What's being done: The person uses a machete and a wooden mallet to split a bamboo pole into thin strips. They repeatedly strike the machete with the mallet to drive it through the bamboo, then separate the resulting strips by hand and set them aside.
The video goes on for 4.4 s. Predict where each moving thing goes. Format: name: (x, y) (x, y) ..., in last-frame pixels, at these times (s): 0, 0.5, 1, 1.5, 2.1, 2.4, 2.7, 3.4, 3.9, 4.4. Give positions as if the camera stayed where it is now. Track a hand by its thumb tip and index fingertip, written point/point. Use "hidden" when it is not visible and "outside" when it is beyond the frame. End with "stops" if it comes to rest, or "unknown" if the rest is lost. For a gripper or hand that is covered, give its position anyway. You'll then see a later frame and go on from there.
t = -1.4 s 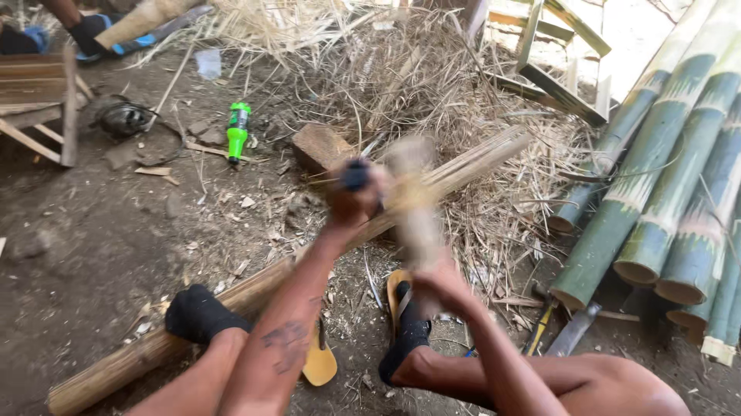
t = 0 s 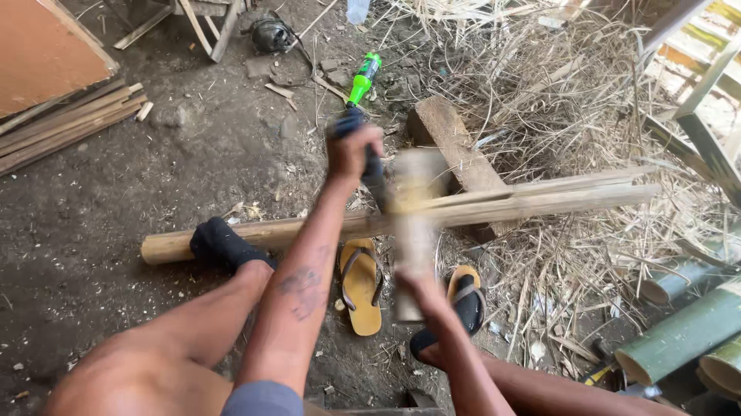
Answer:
machete with blue wrapped handle: (368, 164) (348, 172) (439, 172) (388, 164) (272, 191) (272, 175) (228, 195) (646, 274) (637, 282) (563, 262)
wooden club mallet: (415, 231) (381, 233) (422, 258) (426, 242) (554, 216) (304, 232) (424, 212) (635, 320) (697, 348) (697, 348)
split bamboo half: hidden hidden hidden hidden hidden hidden hidden (503, 212) (503, 212) (464, 218)
left hand: (359, 128)/(359, 133) (344, 135)/(341, 139) (450, 169)/(445, 170) (392, 143)/(390, 150) (230, 148)/(231, 154) (270, 136)/(269, 141) (189, 147)/(191, 155) (635, 360)/(640, 358) (584, 298)/(620, 305) (459, 238)/(466, 204)
right hand: (422, 254)/(428, 247) (385, 255)/(391, 247) (408, 279)/(419, 269) (428, 281)/(442, 255) (523, 230)/(518, 225) (323, 273)/(335, 262) (429, 255)/(436, 244) (597, 341)/(615, 351) (611, 304)/(595, 303) (543, 292)/(542, 293)

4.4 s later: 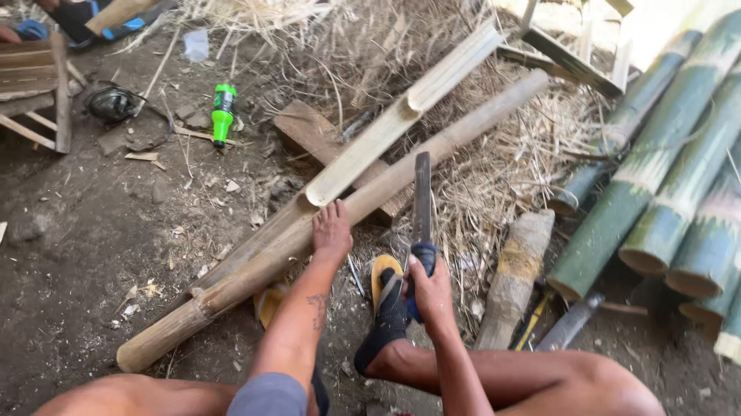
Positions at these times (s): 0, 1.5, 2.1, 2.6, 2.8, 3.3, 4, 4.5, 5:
machete with blue wrapped handle: (423, 225) (317, 189) (236, 192) (232, 183) (221, 193) (273, 202) (319, 160) (313, 138) (347, 221)
split bamboo half: (342, 217) outside outside outside outside outside outside outside outside
left hand: (347, 237)/(338, 204) outside outside outside outside outside outside outside outside
right hand: (414, 261)/(419, 261) (317, 253)/(334, 240) (262, 252)/(279, 236) (249, 250)/(269, 238) (250, 259)/(267, 248) (280, 244)/(299, 233) (333, 232)/(357, 220) (357, 213)/(374, 201) (355, 273)/(368, 266)

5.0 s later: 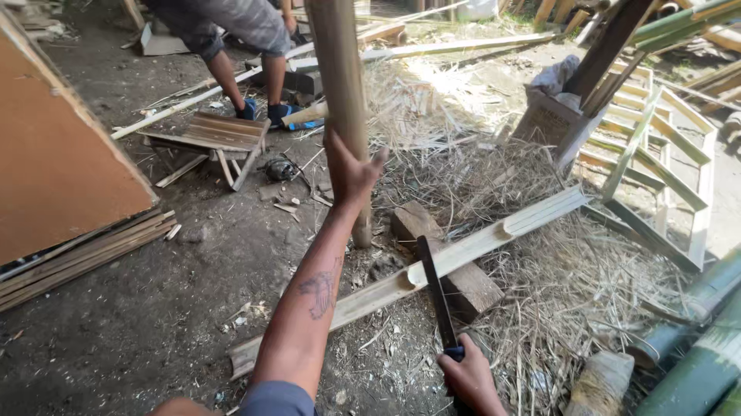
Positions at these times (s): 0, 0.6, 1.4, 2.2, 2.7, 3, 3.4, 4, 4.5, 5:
machete with blue wrapped handle: (440, 306) (492, 343) (483, 351) (500, 336) (563, 318) outside (555, 342) (501, 326) stops
split bamboo half: (345, 110) (512, 151) (554, 129) (531, 136) (548, 144) (528, 174) (485, 193) (205, 392) outside outside
left hand: (385, 135)/(324, 99) (474, 122)/(490, 108) (507, 131)/(529, 124) (499, 143)/(523, 148) (508, 155)/(531, 163) (497, 151)/(516, 163) (421, 215)/(422, 221) (195, 408)/(199, 400) (223, 400)/(228, 393) (279, 388)/(280, 383)
right hand: (440, 353)/(451, 351) (480, 378)/(494, 379) (477, 385)/(486, 376) (512, 400)/(521, 383) (553, 388)/(568, 387) outside/(565, 401) (554, 365)/(579, 357) (399, 325)/(387, 302) (339, 358)/(326, 347) (342, 367)/(332, 354)

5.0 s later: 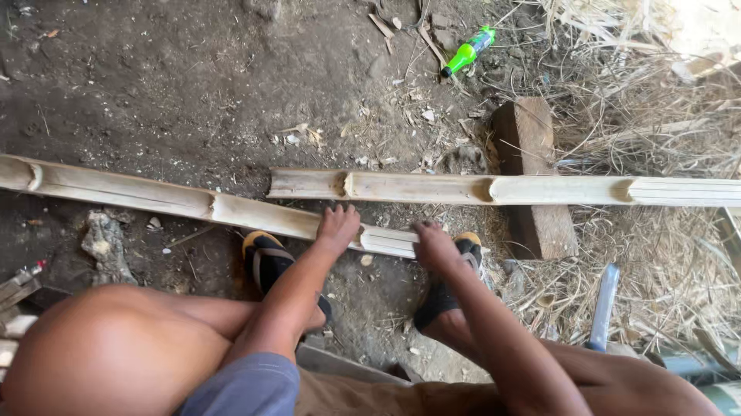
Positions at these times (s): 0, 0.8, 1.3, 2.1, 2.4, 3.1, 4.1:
split bamboo half: (220, 209) (276, 216) (250, 217) (250, 217) (250, 217) (252, 206) (276, 138)
thin bamboo strip: hidden (266, 200) (284, 210) (214, 121) (240, 113) (227, 100) (227, 100)
left hand: (349, 220)/(350, 216) (347, 224)/(342, 216) (327, 200)/(314, 207) (387, 136)/(379, 150) (284, 140)/(273, 116) (340, 230)/(340, 226) (346, 169)/(338, 176)
right hand: (420, 243)/(416, 225) (426, 221)/(420, 217) (438, 186)/(435, 196) (498, 175)/(506, 163) (381, 157)/(386, 157) (415, 232)/(408, 228) (457, 145)/(456, 153)

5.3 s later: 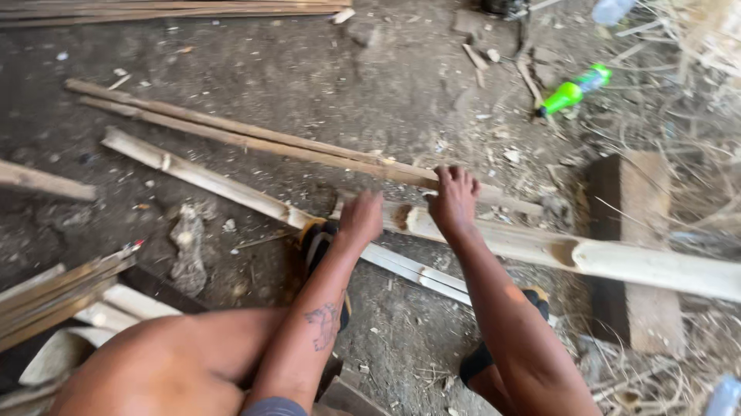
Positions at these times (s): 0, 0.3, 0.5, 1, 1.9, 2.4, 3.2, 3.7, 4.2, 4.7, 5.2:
split bamboo half: (301, 220) (318, 235) (403, 269) outside (524, 341) (616, 311) (474, 260) (423, 236) (315, 153) (306, 155) (392, 170)
split bamboo half: (567, 253) (567, 253) (567, 253) (567, 253) (567, 253) (567, 253) (567, 253) (567, 253) (567, 253) (567, 253) (591, 260)
thin bamboo strip: hidden hidden hidden hidden (496, 293) (552, 308) (537, 307) (450, 254) (332, 165) (399, 184) (399, 184)
left hand: (370, 210)/(370, 201) (368, 256)/(372, 249) (402, 250)/(409, 236) (511, 322)/(505, 286) (488, 298)/(471, 271) (590, 271)/(551, 268) (528, 267)/(525, 241) (427, 266)/(430, 237) (305, 147)/(309, 141) (358, 184)/(355, 165) (543, 247)/(548, 240)
right hand: (431, 193)/(440, 176) (453, 242)/(454, 251) (472, 281)/(459, 302) (595, 318)/(596, 316) (642, 329)/(617, 302) (626, 344)/(587, 326) (604, 299)/(592, 312) (463, 255)/(454, 238) (349, 184)/(342, 190) (529, 297)/(525, 291) outside

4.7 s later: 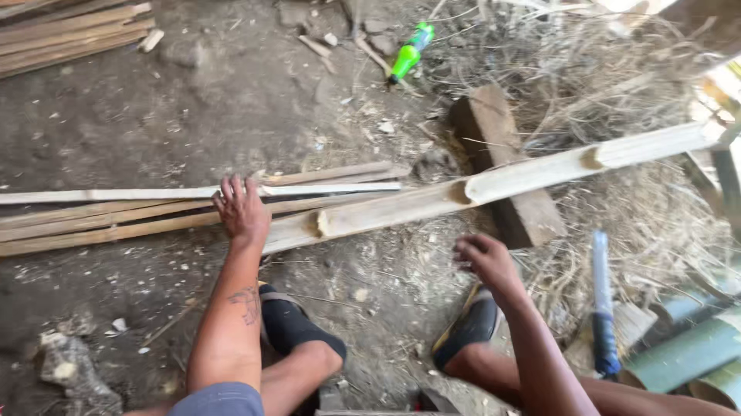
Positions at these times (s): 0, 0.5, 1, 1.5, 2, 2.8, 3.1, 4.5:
machete with blue wrapped handle: (602, 300) (602, 300) (652, 311) outside outside outside (652, 246) outside
split bamboo half: (203, 193) (301, 176) stops
split bamboo half: (480, 188) (487, 192) (525, 199) (740, 110) outside outside outside outside
left hand: (270, 202)/(260, 185) (458, 196)/(460, 189) (542, 229)/(555, 189) outside outside unknown
right hand: (460, 246)/(456, 242) (605, 308)/(607, 309) (610, 340)/(622, 347) (689, 325)/(687, 323) (643, 335)/(663, 330) (654, 353)/(685, 352) (587, 314)/(617, 315) outside

